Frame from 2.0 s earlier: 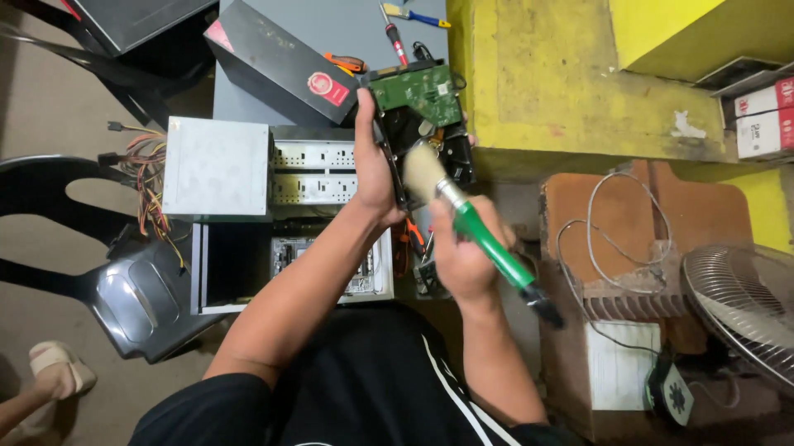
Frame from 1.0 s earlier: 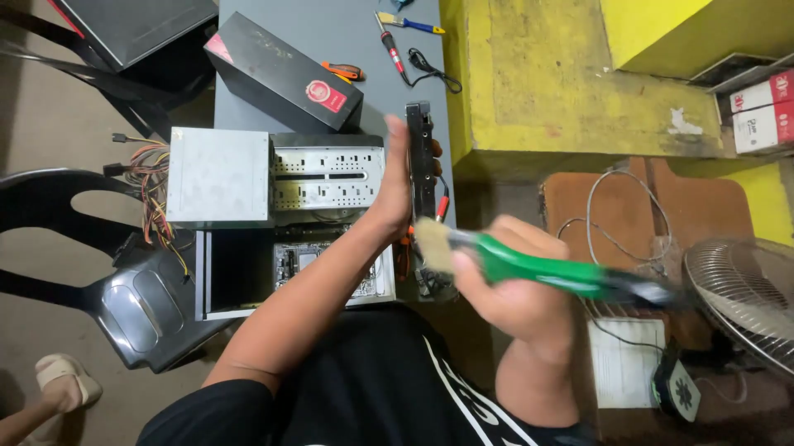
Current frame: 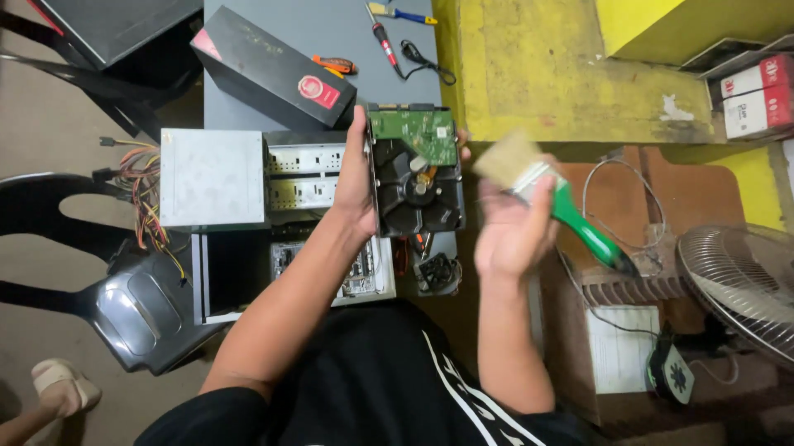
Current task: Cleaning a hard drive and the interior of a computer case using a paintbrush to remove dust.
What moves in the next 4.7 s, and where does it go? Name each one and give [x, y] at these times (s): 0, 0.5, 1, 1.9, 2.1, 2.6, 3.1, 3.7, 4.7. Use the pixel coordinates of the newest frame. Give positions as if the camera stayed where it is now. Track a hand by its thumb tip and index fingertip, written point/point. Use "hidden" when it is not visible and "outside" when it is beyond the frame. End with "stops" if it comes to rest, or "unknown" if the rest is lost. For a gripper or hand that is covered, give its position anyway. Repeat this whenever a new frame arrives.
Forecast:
hard drive: [416, 170] [412, 182] [430, 217] [426, 156] [414, 161] [406, 153] [401, 222] [392, 193] [368, 177]
green-handled paintbrush: [556, 201] [539, 233] [612, 206] [498, 238] [550, 213] [494, 216] [548, 218] [559, 213] [529, 242]
left hand: [367, 97]/[434, 127] [408, 119]/[422, 150] [435, 143]/[448, 173] [392, 140]/[429, 160] [392, 132]/[426, 159] [368, 107]/[395, 106] [406, 162]/[471, 189] [366, 133]/[461, 148] [330, 143]/[403, 146]
right hand: [546, 170]/[541, 166] [523, 221]/[500, 198] [557, 170]/[562, 150] [442, 233]/[439, 214] [495, 196]/[510, 173] [480, 205]/[468, 179] [500, 204]/[499, 173] [505, 183]/[511, 176] [487, 223]/[482, 189]

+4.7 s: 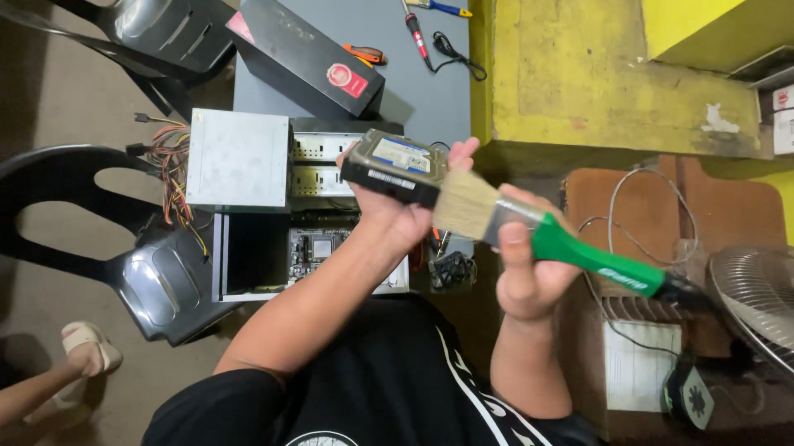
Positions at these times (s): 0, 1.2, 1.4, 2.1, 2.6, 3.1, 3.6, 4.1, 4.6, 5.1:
hard drive: [395, 166] [448, 161] [459, 163] [451, 166] [441, 159] [437, 180] [380, 205] [411, 234] [486, 181] [453, 104]
green-handled paintbrush: [558, 245] [568, 219] [562, 209] [570, 212] [580, 245] [549, 216] [560, 253] [465, 268] [525, 225] [488, 113]
left hand: [359, 128]/[432, 137] [448, 134]/[385, 131] [498, 170]/[391, 115] [363, 133]/[447, 116] [346, 115]/[431, 79] [378, 120]/[453, 91] [303, 161]/[374, 124] [358, 197]/[405, 182] [372, 208]/[368, 172] [249, 274]/[233, 264]
right hand: [515, 222]/[512, 186] [573, 188]/[572, 173] [569, 164]/[551, 145] [545, 172]/[544, 155] [534, 200]/[582, 195] [492, 195]/[521, 182] [524, 256]/[518, 252] [438, 272]/[439, 264] [501, 209]/[511, 221] [469, 118]/[477, 119]

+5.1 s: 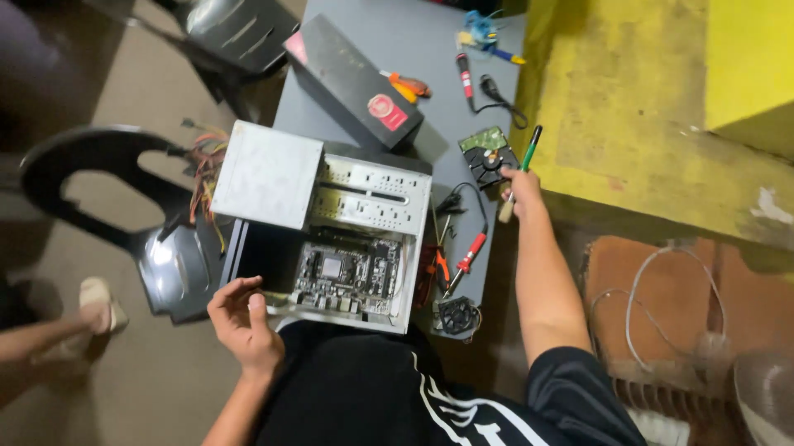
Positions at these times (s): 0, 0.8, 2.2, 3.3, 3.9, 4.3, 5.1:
hard drive: [488, 156] [472, 154] [454, 156] stops
green-handled paintbrush: [521, 171] [497, 167] [348, 252] [183, 165] [225, 163] [212, 192] [237, 200]
bundle of colored power cables: [205, 167] [205, 167] [205, 167] [200, 181] [198, 183] [205, 171] [225, 186]
left hand: [254, 300]/[241, 286] [280, 299]/[277, 294] [152, 229]/[159, 234] [201, 165]/[213, 150] [205, 166]/[210, 146] [216, 190]/[202, 152] [223, 201]/[215, 198]
right hand: [502, 172]/[509, 175] [480, 170]/[496, 169] [327, 247]/[350, 218] [178, 160]/[169, 153] [215, 164]/[224, 136] [201, 202]/[198, 195] [213, 207]/[221, 193]

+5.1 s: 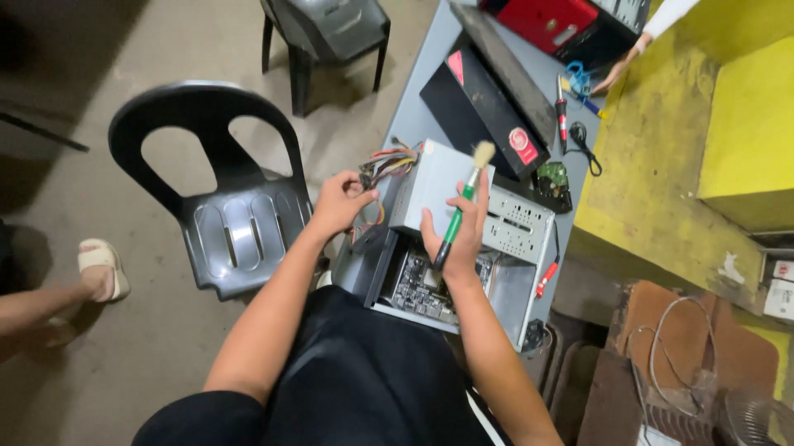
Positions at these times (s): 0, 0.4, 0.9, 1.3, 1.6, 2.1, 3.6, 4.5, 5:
green-handled paintbrush: [462, 204] [487, 214] [491, 219] [469, 221] [462, 218] [457, 191] [469, 167] [450, 167] [459, 160]
grey power supply unit: [442, 190] [456, 196] [461, 200] [462, 203] [465, 202] [477, 188] [470, 177] stops
bundle of colored power cables: [382, 173] [377, 183] [385, 188] [386, 192] [387, 193] [401, 182] [387, 175] [393, 173] [396, 168]
left hand: [376, 188]/[363, 182] [368, 208]/[356, 189] [378, 200]/[370, 192] [389, 203]/[381, 196] [384, 189]/[372, 188] [393, 178]/[411, 148] [375, 169]/[383, 170] [369, 168]/[369, 122] [371, 166]/[369, 124]
right hand: [426, 204]/[450, 195] [452, 213]/[475, 208] [460, 214]/[477, 216] [439, 217]/[456, 217] [431, 217]/[450, 216] [432, 201]/[444, 191] [453, 163]/[451, 145] [430, 158]/[428, 141] [443, 154]/[440, 136]

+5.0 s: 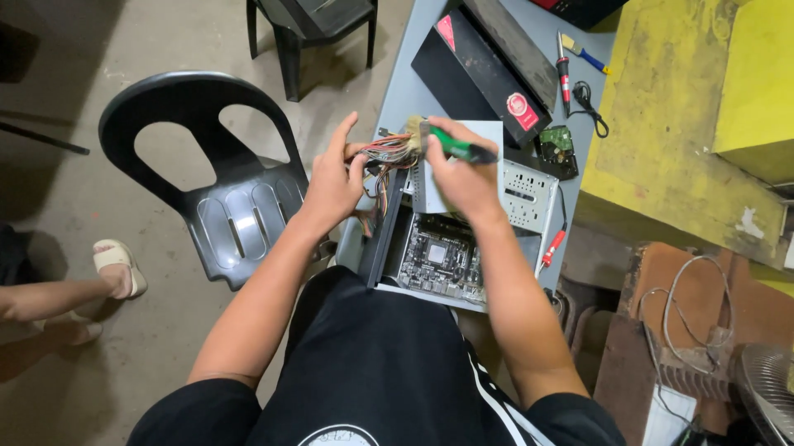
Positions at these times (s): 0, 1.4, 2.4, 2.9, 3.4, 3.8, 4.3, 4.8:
green-handled paintbrush: [449, 144] [425, 161] [389, 159] [435, 161] [420, 163] [429, 174] [444, 161] [478, 268]
bundle of colored power cables: [385, 157] [372, 159] [364, 177] [358, 173] [369, 160] [369, 170] [380, 167] [423, 146]
left hand: [359, 157]/[354, 113] [350, 170]/[346, 139] [347, 183]/[349, 175] [343, 183]/[351, 168] [338, 175]/[348, 164] [336, 176]/[350, 169] [338, 173]/[351, 165] [389, 171]/[428, 142]
right hand: [432, 138]/[427, 120] [408, 158]/[401, 142] [359, 167]/[371, 151] [405, 162]/[408, 147] [399, 156]/[406, 145] [403, 170]/[409, 157] [428, 157]/[433, 159] [452, 266]/[476, 264]

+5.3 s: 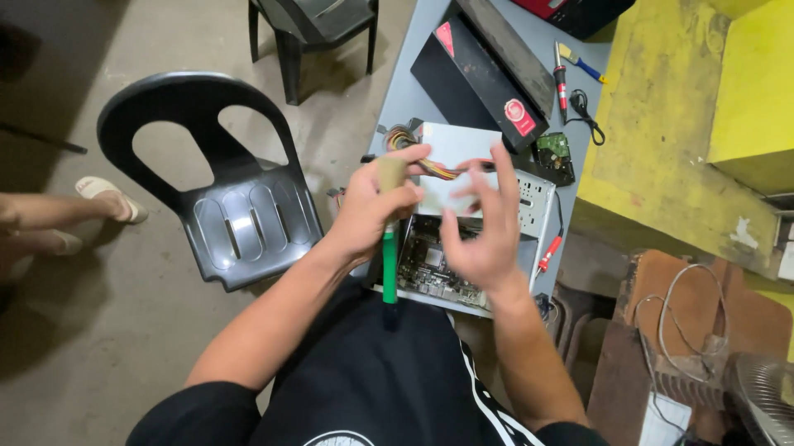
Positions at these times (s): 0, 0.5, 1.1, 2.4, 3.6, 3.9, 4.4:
green-handled paintbrush: [391, 242] [369, 273] [325, 287] [386, 153] [423, 179] [480, 200] [466, 195]
bundle of colored power cables: [428, 164] [426, 173] [433, 170] [440, 172] [449, 166] [472, 170] [489, 164]
left hand: [424, 192]/[426, 148] [402, 210]/[386, 189] [327, 237]/[334, 234] [386, 157]/[394, 150] [385, 185]/[385, 192] [454, 211]/[475, 194] [464, 195]/[455, 190]
right hand: [452, 204]/[450, 187] [470, 170]/[463, 168] [518, 155]/[521, 126] [517, 154]/[523, 133] [512, 153]/[520, 129] [500, 151]/[515, 130] [489, 149]/[508, 137]

